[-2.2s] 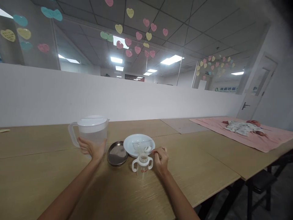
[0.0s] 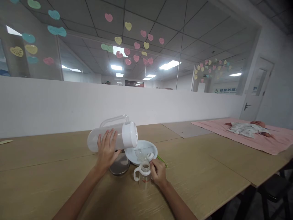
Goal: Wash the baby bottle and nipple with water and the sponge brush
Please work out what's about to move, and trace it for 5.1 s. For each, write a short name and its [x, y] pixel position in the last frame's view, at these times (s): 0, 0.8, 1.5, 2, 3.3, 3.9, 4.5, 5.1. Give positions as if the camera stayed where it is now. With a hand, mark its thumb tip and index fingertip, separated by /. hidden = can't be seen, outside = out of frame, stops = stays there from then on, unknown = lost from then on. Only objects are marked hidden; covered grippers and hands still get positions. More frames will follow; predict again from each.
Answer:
translucent pitcher with white lid: [113, 137] [113, 131] [107, 128] [96, 140] [98, 146] stops
yellow sponge brush with green handle: [162, 161] [162, 161] [162, 161] [162, 161] [159, 147] [161, 143] [159, 143] [151, 144]
clear nipple with weighted straw: [139, 155] [139, 155] [139, 155] [139, 155] [139, 155] [141, 157] [140, 153] [141, 143]
left hand: [121, 146]/[117, 132] [117, 142]/[101, 126] [114, 139]/[92, 125] [108, 141]/[85, 136] [120, 140]/[114, 130] [146, 159]/[142, 163] [139, 156]/[141, 155] [141, 144]/[142, 143]
right hand: [152, 164]/[152, 171] [152, 163]/[152, 170] [152, 163]/[151, 170] [152, 163]/[152, 170] [163, 162]/[161, 156] [165, 159]/[163, 155] [166, 157]/[163, 156] [161, 158]/[158, 158]

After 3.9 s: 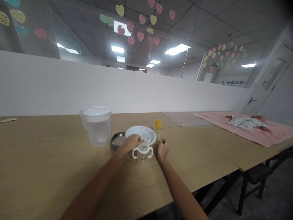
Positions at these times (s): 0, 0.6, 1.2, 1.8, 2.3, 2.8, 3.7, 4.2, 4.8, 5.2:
yellow sponge brush with green handle: [159, 130] [158, 129] [150, 129] [146, 132] [147, 133] [148, 132] [149, 130] [149, 130] [149, 130] [147, 136]
clear nipple with weighted straw: [140, 140] [139, 137] [141, 127] [139, 119] [127, 126] [121, 136] [118, 138] stops
clear plastic bottle cap: [141, 138] [141, 138] [141, 138] [141, 138] [141, 138] [141, 138] [140, 137] [140, 136] [137, 130] [138, 126]
left hand: [144, 142]/[140, 145] [138, 139]/[140, 139] [140, 128]/[141, 128] [140, 120]/[141, 121] [125, 127]/[126, 127] [119, 136]/[120, 137] unknown
right hand: [162, 144]/[160, 140] [163, 142]/[160, 141] [159, 142]/[155, 143] [158, 145]/[154, 144] [160, 146]/[157, 146] [160, 144]/[157, 144] [160, 142]/[156, 142] [160, 142]/[156, 143] [159, 142]/[156, 143] [159, 145]/[155, 145]

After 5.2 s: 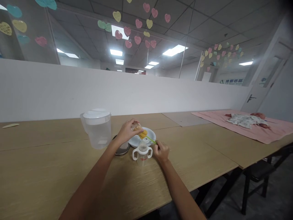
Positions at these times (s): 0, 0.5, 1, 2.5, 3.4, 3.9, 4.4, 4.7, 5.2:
clear plastic bottle cap: [136, 126] [126, 125] [124, 141] stops
white bottle collar ring: [146, 140] [146, 140] [146, 140] [146, 140] [146, 140] [145, 139] [144, 138] [144, 138] [137, 128]
left hand: [143, 130]/[140, 125] [126, 129]/[130, 121] [123, 143]/[124, 137] [121, 137]/[125, 136] [135, 139]/[138, 140] unknown
right hand: [158, 145]/[155, 145] [158, 144]/[155, 145] [158, 143]/[155, 144] [159, 142]/[157, 141] [162, 142]/[159, 140] stops

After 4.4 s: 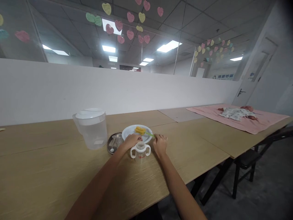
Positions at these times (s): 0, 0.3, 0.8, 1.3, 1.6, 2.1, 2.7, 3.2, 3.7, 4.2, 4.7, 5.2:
baby bottle with white handles: [141, 152] [141, 152] [141, 152] [141, 152] [141, 152] [141, 152] [141, 152] [141, 152] [141, 151] [134, 135] [123, 130] [126, 131]
yellow sponge brush with green handle: [145, 132] [145, 132] [144, 132] [145, 128] [145, 128] [145, 129] [144, 130] [144, 131] [145, 129] [153, 126] [142, 133] [140, 136]
white bottle collar ring: [140, 137] [140, 136] [133, 126] [131, 127] [130, 123] [120, 135] [120, 145] [120, 147] stops
right hand: [157, 138]/[153, 136] [158, 139]/[154, 136] [158, 138]/[154, 136] [158, 137]/[155, 135] [158, 137]/[155, 135] [159, 137]/[156, 135] [159, 138]/[155, 135] [159, 138]/[155, 135] [159, 137]/[155, 135] [163, 137]/[159, 136] [157, 138]/[155, 139] [151, 140]/[149, 138]

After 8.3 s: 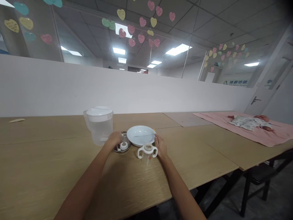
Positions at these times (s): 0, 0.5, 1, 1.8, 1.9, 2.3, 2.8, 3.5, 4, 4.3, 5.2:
clear nipple with weighted straw: [120, 137] [132, 124] [134, 131] [135, 141] [136, 140] [136, 140] [135, 139] [138, 138] [137, 140] [137, 139] [141, 136]
thin wire straw brush: [146, 135] [144, 136] [145, 135] [146, 134] [146, 133] [148, 131] [149, 128] [150, 129] [146, 132] stops
left hand: [123, 141]/[121, 140] [128, 126]/[130, 126] [136, 133]/[137, 133] [137, 141]/[139, 141] [137, 141]/[139, 141] [138, 140]/[139, 144] [137, 140]/[138, 144] [138, 140]/[139, 140] [136, 141]/[138, 140] [135, 139]/[138, 138] [142, 138]/[144, 139]

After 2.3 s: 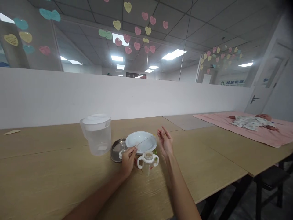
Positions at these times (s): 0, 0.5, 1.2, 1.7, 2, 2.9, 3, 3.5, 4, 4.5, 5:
clear nipple with weighted straw: [135, 148] [135, 147] [137, 146] [136, 148] [136, 147] [140, 144] [140, 145] [139, 147] [139, 147] [139, 145] [143, 147]
thin wire straw brush: [147, 139] [148, 135] [149, 136] [145, 140] [144, 142] [143, 141] [143, 143] [142, 146] [143, 145] [142, 143] [147, 140]
left hand: [138, 148]/[139, 151] [137, 147]/[138, 152] [137, 148]/[139, 147] [136, 148]/[138, 147] [135, 146]/[138, 145] [142, 145]/[144, 146] [141, 145]/[144, 146] [140, 146]/[143, 148] [140, 146]/[143, 149] [141, 145]/[144, 148] [141, 147]/[144, 146]
right hand: [161, 131]/[162, 127] [149, 135]/[147, 137] [149, 136]/[147, 138] [144, 141]/[142, 143] [143, 142]/[142, 144] [145, 142]/[142, 142] [150, 139]/[144, 144] [150, 139]/[147, 147] [145, 144]/[144, 136] [142, 145]/[143, 144] [154, 134]/[154, 135]

